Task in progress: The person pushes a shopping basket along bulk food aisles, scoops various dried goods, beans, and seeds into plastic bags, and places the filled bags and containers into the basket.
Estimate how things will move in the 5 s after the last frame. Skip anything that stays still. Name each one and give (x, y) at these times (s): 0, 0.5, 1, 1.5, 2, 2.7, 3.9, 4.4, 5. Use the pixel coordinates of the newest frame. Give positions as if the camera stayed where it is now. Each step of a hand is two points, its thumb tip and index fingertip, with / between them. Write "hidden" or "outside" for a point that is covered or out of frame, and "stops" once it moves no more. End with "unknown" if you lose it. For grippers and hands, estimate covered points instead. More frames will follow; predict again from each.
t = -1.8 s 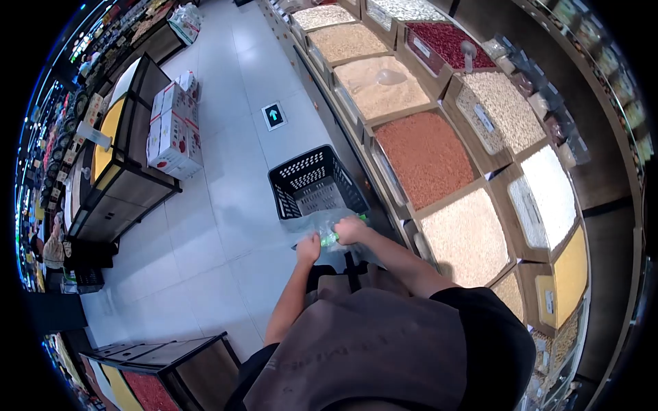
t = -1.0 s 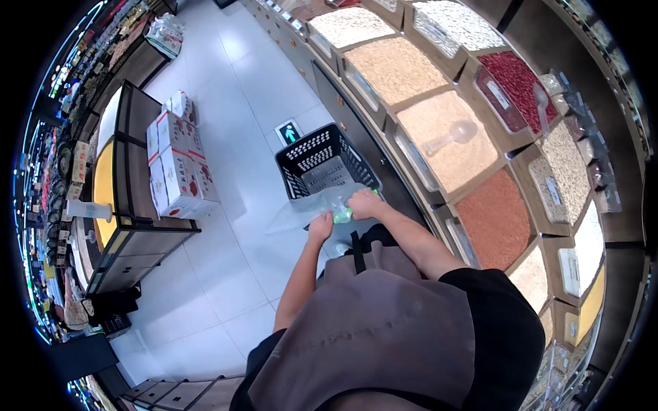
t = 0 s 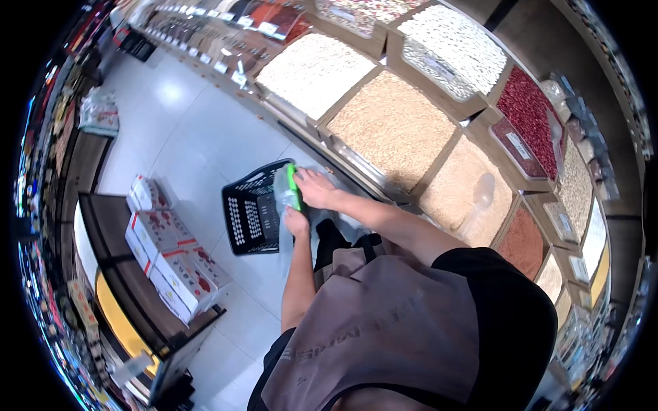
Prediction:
black shopping basket with green handle: (263, 208) (249, 176) (273, 172) (264, 110) stops
clear plastic bag: (287, 211) (247, 142) (254, 139) (439, 114) (486, 202) (500, 224) (352, 39) (359, 11) (409, 1)
clear plastic scoop: (556, 139) (556, 139) (556, 139) (556, 139) (556, 139) (556, 139) (556, 129) (565, 100) (475, 51)
left hand: (286, 204)/(293, 214) (254, 139)/(270, 143) (246, 120)/(249, 129) (422, 177)/(430, 156) (409, 120)/(418, 124) (457, 180)/(455, 183) (327, 8)/(332, 7) outside outside/(412, 1)
right hand: (305, 193)/(297, 177) (321, 179)/(327, 177) (344, 177)/(349, 179) (470, 178)/(482, 157) (517, 240)/(522, 232) (533, 260)/(542, 245) (562, 157)/(567, 153) (564, 119)/(564, 127) (482, 49)/(481, 60)

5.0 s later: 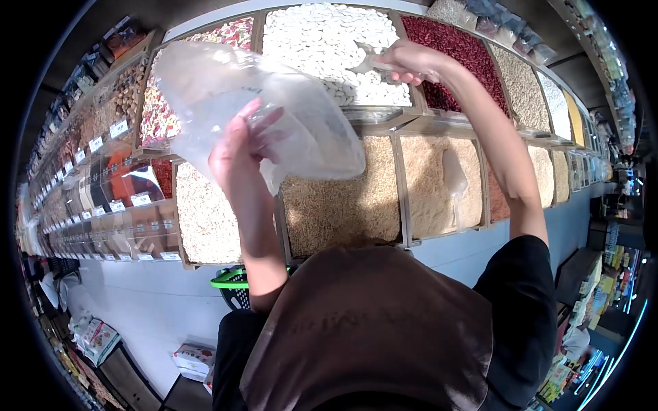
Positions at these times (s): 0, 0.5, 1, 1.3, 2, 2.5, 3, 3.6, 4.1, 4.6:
clear plastic bag: (262, 113) (258, 111) (254, 108) (271, 108) (289, 127) (293, 130) (291, 124) (289, 131) (289, 134) (291, 139)
clear plastic scoop: (368, 62) (363, 69) (371, 61) (370, 52) (325, 114) (376, 61) (370, 68) (364, 66) (383, 62) (290, 146)
left hand: (239, 116)/(262, 101) (265, 107)/(274, 99) (268, 91)/(230, 82) (293, 61)/(264, 50) (274, 72)/(297, 49) (219, 100)/(236, 71) (209, 105)/(227, 74) (210, 113)/(227, 82) (214, 115)/(232, 83) (211, 120)/(228, 88)
right hand: (379, 57)/(385, 72) (383, 72)/(377, 83) (400, 73)/(397, 84) (416, 69)/(410, 77) (330, 102)/(353, 99) (417, 39)/(438, 48) (389, 61)/(402, 75) (396, 66)/(392, 79) (424, 63)/(416, 71) (348, 99)/(362, 105)

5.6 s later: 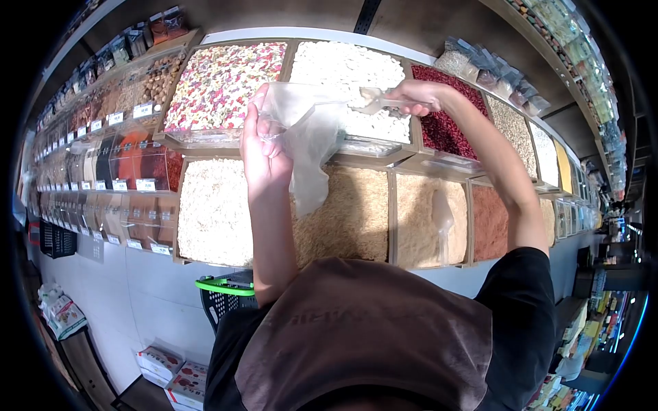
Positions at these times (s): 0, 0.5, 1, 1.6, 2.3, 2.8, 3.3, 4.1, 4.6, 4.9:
clear plastic bag: (307, 139) (304, 147) (308, 151) (310, 157) (295, 169) (295, 152) (291, 147) (298, 157) (304, 154) (304, 159)
clear plastic scoop: (370, 101) (356, 104) (380, 90) (326, 118) (364, 63) (373, 56) (375, 62) stops
left hand: (248, 106)/(265, 86) (285, 124)/(265, 97) (295, 133)/(278, 103) (280, 137)/(271, 105) (292, 164)/(283, 128) (311, 165)/(308, 137) (298, 157)/(300, 139) (245, 171)/(264, 183) (272, 148)/(282, 155) (271, 155)/(277, 161)
right hand: (389, 96)/(388, 111) (378, 107)/(373, 118) (408, 101)/(403, 111) (359, 111)/(371, 117) (390, 74)/(400, 72) (366, 79)/(374, 69) (287, 59)/(283, 54) (286, 75)/(283, 75) (304, 84)/(296, 85) (312, 81)/(310, 82)

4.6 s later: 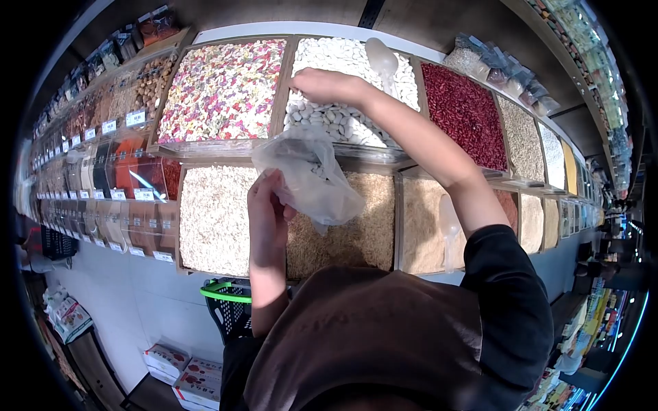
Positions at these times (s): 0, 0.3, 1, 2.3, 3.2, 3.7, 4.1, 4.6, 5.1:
clear plastic bag: (308, 175) (312, 175) (316, 161) (293, 337) (314, 365) (278, 361) (276, 342) (279, 324) (265, 314)
left hand: (273, 170)/(284, 176) (272, 178)/(279, 185) (264, 162)/(270, 171) (335, 385)/(310, 377) (285, 408)/(285, 402) (251, 376)/(250, 370) (249, 343)/(253, 339) (257, 328)/(260, 326) (250, 341)/(252, 339)
right hand: (306, 89)/(297, 90) (315, 86)/(312, 87) (392, 179)/(383, 172) (348, 384)/(339, 385) (291, 401)/(284, 397) (266, 377)/(265, 372) (264, 347)/(264, 339) (272, 330)/(272, 329) (242, 323)/(242, 318)

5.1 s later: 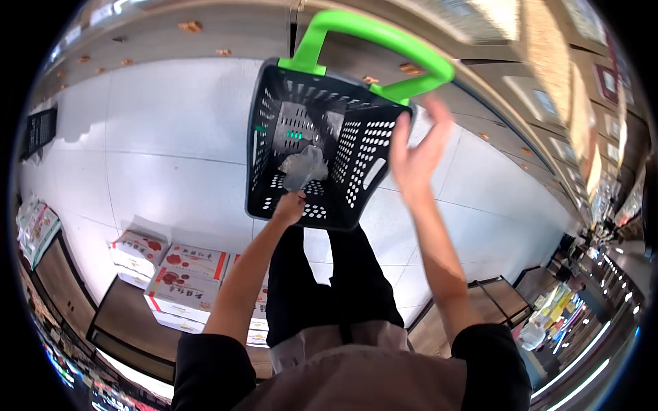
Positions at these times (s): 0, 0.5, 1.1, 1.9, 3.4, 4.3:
black shopping basket with green handle: (324, 142) (323, 155) (349, 203) (358, 202) (478, 194) (511, 204)
left hand: (301, 201)/(303, 198) (358, 239)/(367, 239) (343, 318)/(345, 315) (311, 333)/(320, 325) (514, 210)/(513, 205) (546, 219)/(544, 215)
right hand: (404, 117)/(428, 98) (376, 58)/(408, 54) (461, 267)/(456, 274) (336, 347)/(348, 344) (507, 232)/(501, 234) (539, 234)/(534, 235)

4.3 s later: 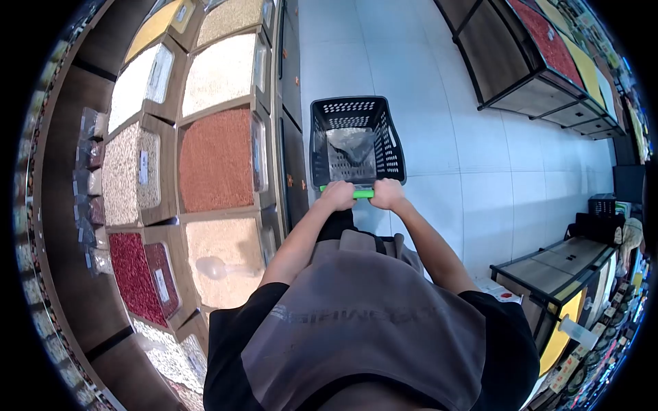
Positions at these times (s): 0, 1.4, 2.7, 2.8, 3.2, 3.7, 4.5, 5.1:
black shopping basket with green handle: (357, 144) outside outside outside outside outside outside outside
left hand: (351, 200)/(347, 197) (335, 32)/(332, 33) outside outside outside outside outside outside
right hand: (374, 197)/(379, 195) (351, 30)/(355, 32) outside outside outside outside outside outside

